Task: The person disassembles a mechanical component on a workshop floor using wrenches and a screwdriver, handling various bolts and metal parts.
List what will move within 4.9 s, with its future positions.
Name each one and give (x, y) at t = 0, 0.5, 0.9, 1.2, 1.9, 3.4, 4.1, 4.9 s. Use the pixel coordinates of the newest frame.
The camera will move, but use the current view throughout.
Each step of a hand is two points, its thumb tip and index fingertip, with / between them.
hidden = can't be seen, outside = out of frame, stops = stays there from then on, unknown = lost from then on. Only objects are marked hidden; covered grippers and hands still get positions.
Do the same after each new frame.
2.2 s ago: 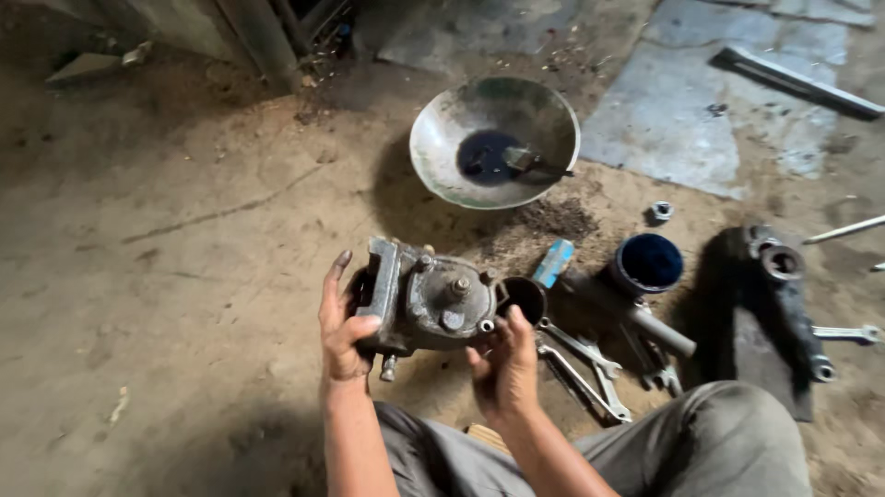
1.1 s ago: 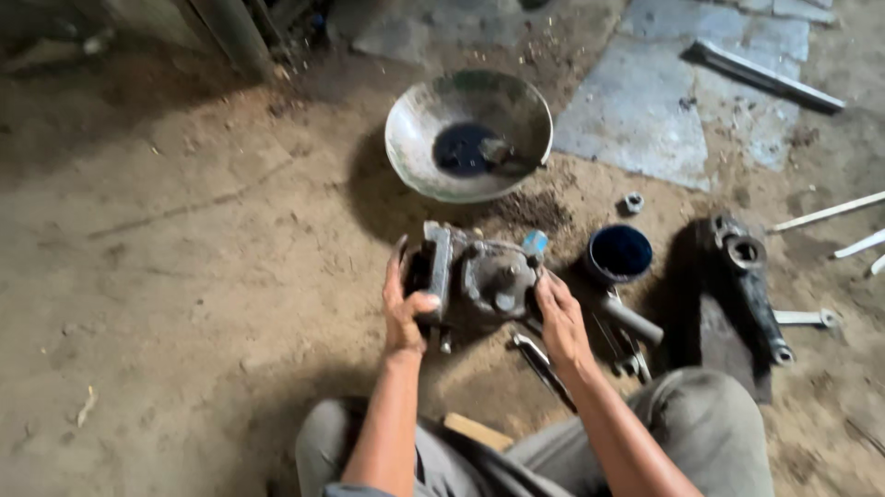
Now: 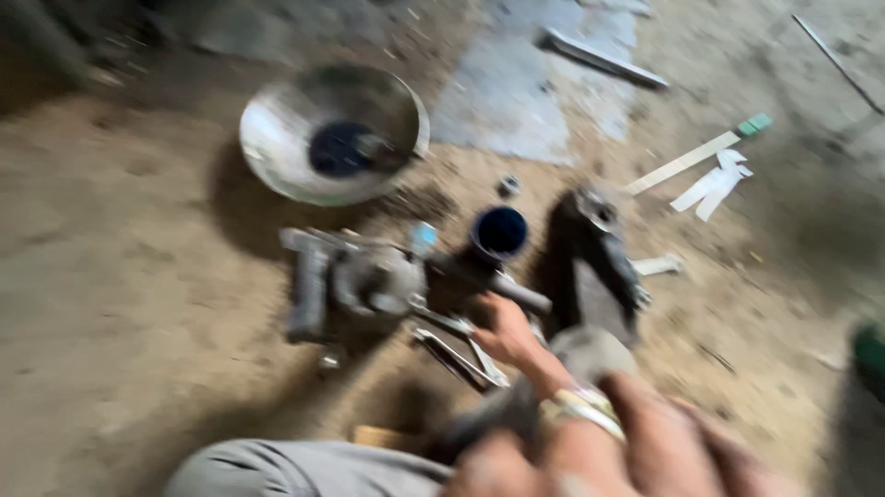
grey metal gearbox housing: (353, 287) (353, 287) (353, 287) (353, 287) (345, 270) (342, 270) (351, 270) (354, 273)
long steel combination wrench: (445, 322) (453, 318) (456, 300) (449, 308) (439, 319) (439, 319) (424, 311) (443, 290)
left hand: (575, 392)/(601, 361) (706, 333)/(713, 318) (661, 301)/(661, 298) (493, 249)/(497, 251) (346, 288)/(335, 276) (361, 315)/(332, 224) (372, 321)/(345, 225) (370, 322)/(347, 226)
right hand: (471, 324)/(467, 298) (477, 334)/(468, 312) (511, 319)/(509, 293) (471, 307)/(472, 293) (517, 318)/(516, 301) (491, 320)/(497, 308) (443, 322)/(446, 311) (455, 306)/(448, 281)

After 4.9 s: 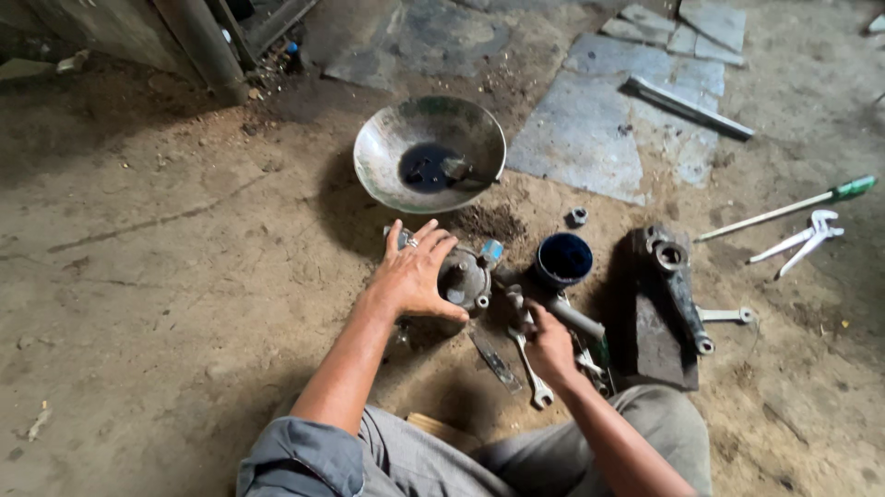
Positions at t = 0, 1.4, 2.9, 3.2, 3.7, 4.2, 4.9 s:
long steel combination wrench: (524, 311) (529, 273) (535, 260) (543, 277) (531, 258) (527, 261) (501, 206)
left hand: (460, 326)/(450, 239) (418, 280)/(403, 281) (413, 299)/(418, 271) (412, 296)/(423, 261) (414, 301)/(421, 271) (412, 302)/(423, 270) (416, 307)/(423, 261)
right hand: (526, 330)/(523, 305) (550, 283)/(508, 259) (542, 289)/(522, 255) (628, 245)/(611, 251) (560, 240)/(559, 242) (555, 256)/(563, 259) (488, 131)/(489, 153)

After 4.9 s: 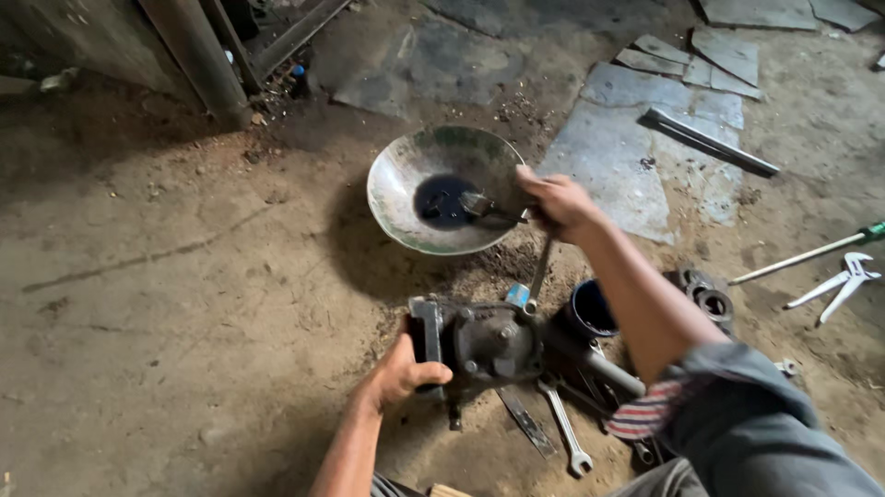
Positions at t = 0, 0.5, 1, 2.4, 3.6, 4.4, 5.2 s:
grey metal gearbox housing: (477, 345) (471, 320) (484, 346) (483, 340) (475, 355) (482, 343) (482, 336)
long steel combination wrench: (543, 260) (494, 317) hidden (558, 347) (492, 291) hidden (566, 328)
left hand: (447, 374)/(448, 314) (450, 371)/(434, 312) (454, 361)/(443, 314) (459, 354)/(453, 320) (459, 368)/(435, 312) (458, 365)/(427, 299) (457, 348)/(444, 291)
right hand: (520, 170)/(521, 193) (399, 387)/(405, 363) (517, 232)/(497, 225) (565, 396)/(568, 362) (401, 322)/(417, 307) (653, 290)/(624, 326) (594, 344)/(586, 345)

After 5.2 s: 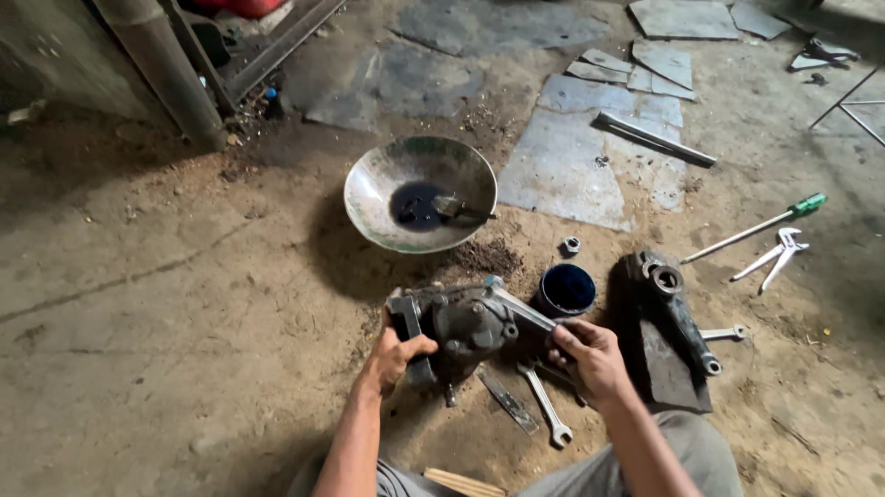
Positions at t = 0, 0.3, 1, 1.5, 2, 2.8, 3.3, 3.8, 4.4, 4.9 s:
long steel combination wrench: (530, 312) (522, 320) (524, 320) (539, 289) (537, 283) (423, 283) (487, 249) (529, 326) (514, 327) (529, 325)
left hand: (430, 341)/(416, 291) (430, 348)/(403, 292) (430, 354)/(403, 294) (430, 353)/(432, 323) (427, 355)/(432, 327) (431, 364)/(405, 313) (429, 354)/(417, 301) (428, 350)/(400, 290) (426, 345)/(428, 307) (427, 349)/(434, 318)
right hand: (555, 324)/(549, 327) (546, 350)/(534, 359) (546, 343)/(539, 358) (565, 286)/(568, 289) (560, 266)/(560, 269) (416, 295)/(416, 286) (489, 210)/(492, 199) (542, 367)/(538, 353) (526, 383)/(520, 368) (560, 364)/(561, 359)

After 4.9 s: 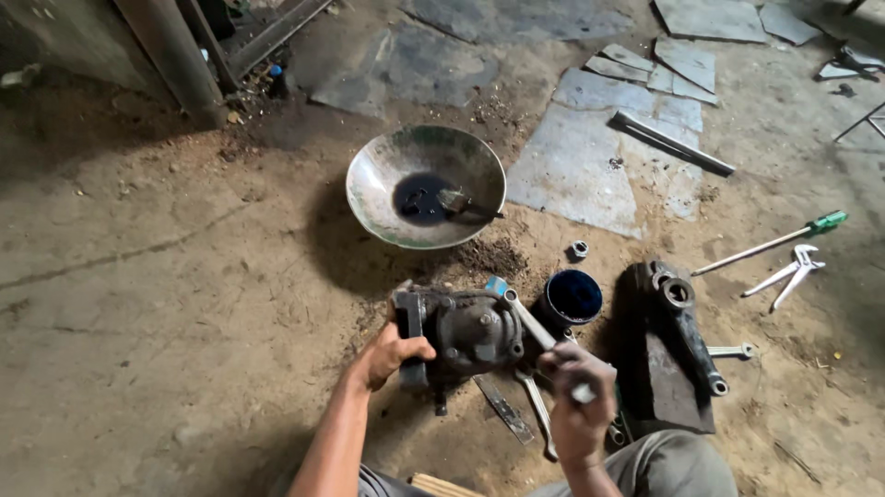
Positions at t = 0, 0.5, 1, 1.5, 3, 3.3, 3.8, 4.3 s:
long steel combination wrench: (536, 329) (475, 265) (565, 290) (552, 331) (546, 271) (465, 281) (552, 332) (505, 351)
left hand: (428, 348)/(436, 315) (425, 356)/(417, 296) (425, 348)/(430, 306) (428, 350)/(431, 311) (426, 355)/(432, 312) (422, 357)/(410, 295) (427, 354)/(430, 311) (429, 352)/(422, 304)
right hand: (567, 372)/(569, 367) (440, 238)/(437, 238) (611, 269)/(619, 260) (580, 348)/(579, 349) (585, 232)/(577, 240) (410, 258)/(409, 252) (563, 356)/(558, 348) (497, 373)/(493, 380)

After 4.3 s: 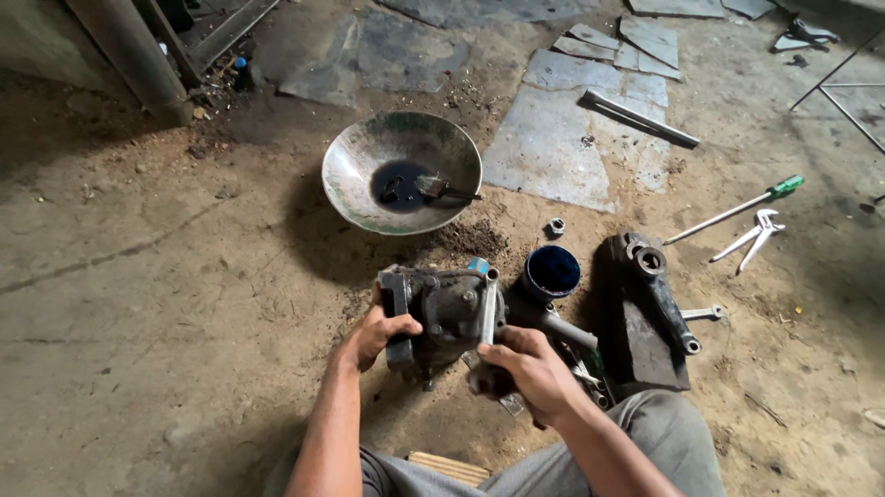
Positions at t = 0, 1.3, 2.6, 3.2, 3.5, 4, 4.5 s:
grey metal gearbox housing: (440, 313) (442, 310) (447, 316) (435, 334) (442, 324) (454, 318) (444, 311)
long steel combination wrench: (488, 320) (486, 179) (547, 273) (417, 268) (484, 236) (535, 293) (522, 312)
left hand: (414, 327)/(406, 284) (413, 332)/(402, 286) (412, 289)/(410, 280) (402, 302)/(393, 271) (405, 301)/(390, 270) (445, 271)/(432, 255) (491, 268)/(481, 264)
right hand: (481, 341)/(478, 348) (507, 112)/(499, 112) (587, 262)/(589, 264) (416, 333)/(386, 314) (481, 263)/(475, 259) (578, 298)/(575, 293) (554, 345)/(552, 325)

